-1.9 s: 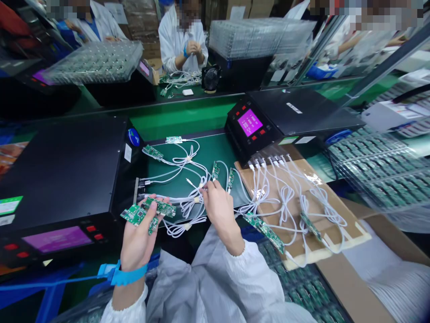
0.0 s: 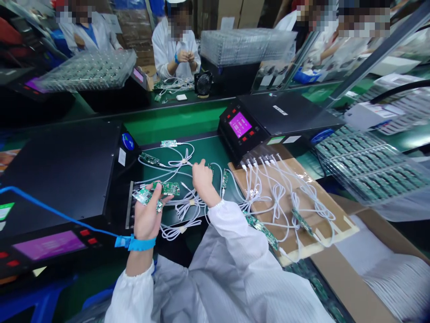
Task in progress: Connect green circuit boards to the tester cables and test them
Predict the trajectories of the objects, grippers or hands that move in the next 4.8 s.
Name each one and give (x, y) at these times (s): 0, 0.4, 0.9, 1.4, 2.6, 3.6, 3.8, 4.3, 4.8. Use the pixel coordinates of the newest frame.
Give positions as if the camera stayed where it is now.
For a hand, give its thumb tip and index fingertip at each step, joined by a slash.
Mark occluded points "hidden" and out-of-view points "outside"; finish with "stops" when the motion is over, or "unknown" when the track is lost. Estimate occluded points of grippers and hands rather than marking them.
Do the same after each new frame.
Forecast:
green circuit board: (168, 188) (167, 190) (166, 188) (164, 186) (159, 175) (159, 176) (158, 176) (160, 177) (163, 178)
green circuit board: (146, 197) (145, 199) (144, 197) (145, 197) (137, 187) (137, 189) (136, 190) (138, 189) (142, 190)
green circuit board: (209, 169) hidden hidden hidden hidden (219, 175) stops
left hand: (164, 182)/(159, 185) (163, 183)/(156, 185) (162, 182)/(158, 185) (160, 181)/(158, 185) (157, 173)/(152, 174) (159, 173)/(151, 175) (159, 173)/(152, 174) (159, 175)/(153, 175) (164, 178)/(160, 179)
right hand: (200, 172)/(196, 170) (200, 172)/(197, 169) (199, 171)/(197, 169) (196, 172)/(193, 170) (185, 174)/(182, 174) stops

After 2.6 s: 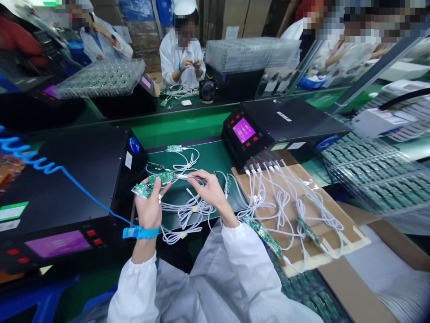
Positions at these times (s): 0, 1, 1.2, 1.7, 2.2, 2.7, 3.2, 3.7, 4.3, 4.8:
green circuit board: (163, 179) (164, 180) (163, 180) (165, 181) (167, 182) (161, 178) (167, 174) (175, 177) (178, 176) (180, 170)
green circuit board: (142, 190) (142, 192) (141, 192) (143, 191) (147, 193) (140, 192) (147, 193) (156, 197) (163, 196) (165, 181)
white tester cable: (195, 203) (195, 202) (195, 203) (195, 202) (195, 202) (200, 193) (195, 193) (204, 186) (205, 186) (203, 182)
left hand: (162, 176)/(156, 178) (163, 177)/(156, 178) (163, 177)/(157, 178) (163, 178)/(158, 178) (168, 181)/(165, 182) (160, 176)/(155, 179) (165, 178)/(159, 179) (171, 184)/(168, 182) (176, 185)/(175, 182) (175, 174)/(171, 171)
right hand: (188, 178)/(186, 178) (189, 179)/(186, 179) (189, 180)/(186, 181) (191, 180)/(188, 181) (190, 179)/(187, 181) (206, 166)/(200, 165) (188, 182)/(180, 176) (174, 189)/(169, 184) (177, 186)/(172, 183) (194, 187)/(191, 180)

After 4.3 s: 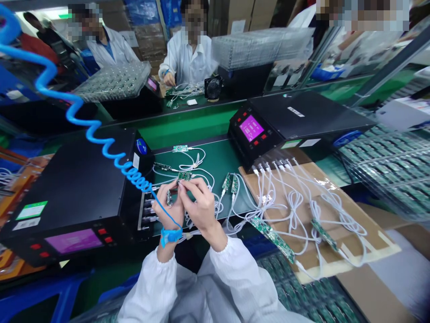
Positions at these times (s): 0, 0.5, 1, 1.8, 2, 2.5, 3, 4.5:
green circuit board: (169, 196) (171, 182) (170, 189) (182, 208) (177, 206) (178, 206) (169, 199) (171, 201)
white tester cable: (188, 234) (188, 234) (188, 234) (201, 224) (200, 224) (199, 221) (192, 231) (197, 221)
left hand: (182, 185)/(181, 182) (181, 175)/(178, 171) (184, 189)/(177, 181) (201, 203)/(197, 202) (196, 201)/(193, 200) (201, 204)/(196, 203) (163, 179)/(176, 184) (168, 185)/(180, 190)
right hand: (183, 187)/(178, 184) (199, 188)/(197, 180) (201, 208)/(197, 203) (215, 213)/(217, 210) (222, 211)/(225, 210) (206, 213)/(203, 210) (194, 223)/(190, 223) (197, 218)/(190, 215)

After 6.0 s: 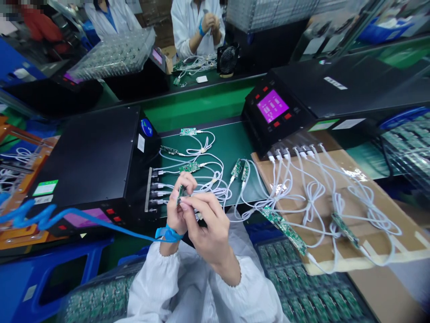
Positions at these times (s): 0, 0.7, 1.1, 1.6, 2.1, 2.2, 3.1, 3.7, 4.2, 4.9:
green circuit board: (181, 195) (173, 172) (172, 176) stops
green circuit board: (245, 171) (245, 171) (249, 169) (264, 166) (269, 170) (266, 163) (231, 137) (255, 203) (282, 209) (277, 194)
green circuit board: (272, 216) (272, 216) (272, 216) (272, 216) (272, 216) (272, 216) (272, 216) (273, 211) (274, 207) (271, 197)
white tester cable: (205, 202) (211, 199) (218, 199) stops
white tester cable: (251, 207) (251, 207) (253, 207) (255, 206) (258, 206) (256, 205) (248, 204) (251, 198) stops
left hand: (174, 186)/(189, 197) (171, 171)/(174, 165) (211, 168)/(211, 170) (257, 166)/(256, 162) (265, 161)/(267, 163) (264, 157)/(264, 158) (228, 128)/(224, 131) (275, 209)/(272, 201) (301, 215)/(301, 207) (296, 190)/(289, 184)
right hand: (187, 207)/(178, 202) (173, 176)/(174, 165) (258, 169)/(250, 161) (266, 162)/(261, 160) (273, 170)/(266, 173) (272, 174)/(262, 179) (253, 182)/(255, 170) (272, 207)/(271, 210) (302, 207)/(300, 218) (299, 222)/(296, 219)

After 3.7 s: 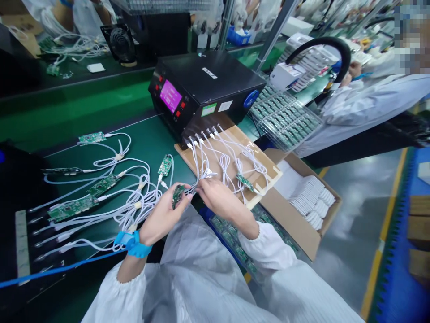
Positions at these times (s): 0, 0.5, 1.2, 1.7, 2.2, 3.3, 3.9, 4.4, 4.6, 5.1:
green circuit board: (179, 195) (201, 189) (192, 179) (153, 174) (174, 190) (168, 195) (162, 200) (139, 198) (131, 197) (144, 187)
green circuit board: (206, 191) (205, 187) (200, 179) (158, 168) (159, 182) (152, 187) (147, 190) (144, 192) (142, 191) (153, 183)
white tester cable: (167, 191) (167, 191) (167, 191) (167, 191) hidden (192, 184) (193, 185) (180, 194) (182, 197) (185, 198)
left hand: (192, 194)/(192, 186) (211, 188)/(214, 181) (201, 171)/(200, 166) (152, 160)/(158, 153) (183, 171)/(182, 173) (179, 178)/(173, 177) (168, 180)/(168, 180) (143, 184)/(142, 179) (136, 180)/(135, 176) (147, 170)/(147, 167)
right hand: (196, 190)/(197, 193) (211, 182)/(212, 191) (214, 194)/(213, 192) (218, 193)/(209, 184) unknown

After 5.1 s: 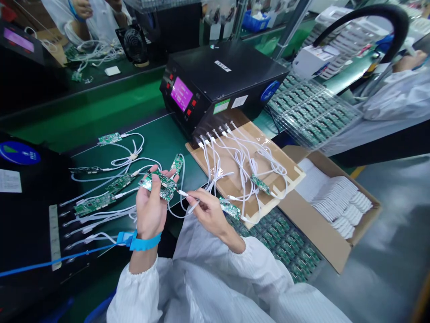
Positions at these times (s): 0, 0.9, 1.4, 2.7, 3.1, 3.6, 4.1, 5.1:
green circuit board: (156, 188) (155, 188) (166, 182) (188, 184) (188, 185) (189, 187) (186, 187) (186, 185)
green circuit board: (165, 182) (165, 182) (168, 175) (188, 177) stops
left hand: (158, 171)/(159, 168) (163, 176)/(155, 165) (151, 169)/(161, 160) (182, 168)/(188, 165) (182, 169)/(189, 166) (183, 169)/(189, 167) (181, 169)/(187, 167) (181, 164)/(192, 165)
right hand: (189, 198)/(182, 198) (189, 195)/(184, 197) (198, 189)/(203, 177) (194, 170)/(190, 172) (194, 171)/(190, 173) (192, 171)/(188, 171) (186, 173)/(181, 173) (190, 181)/(183, 169)

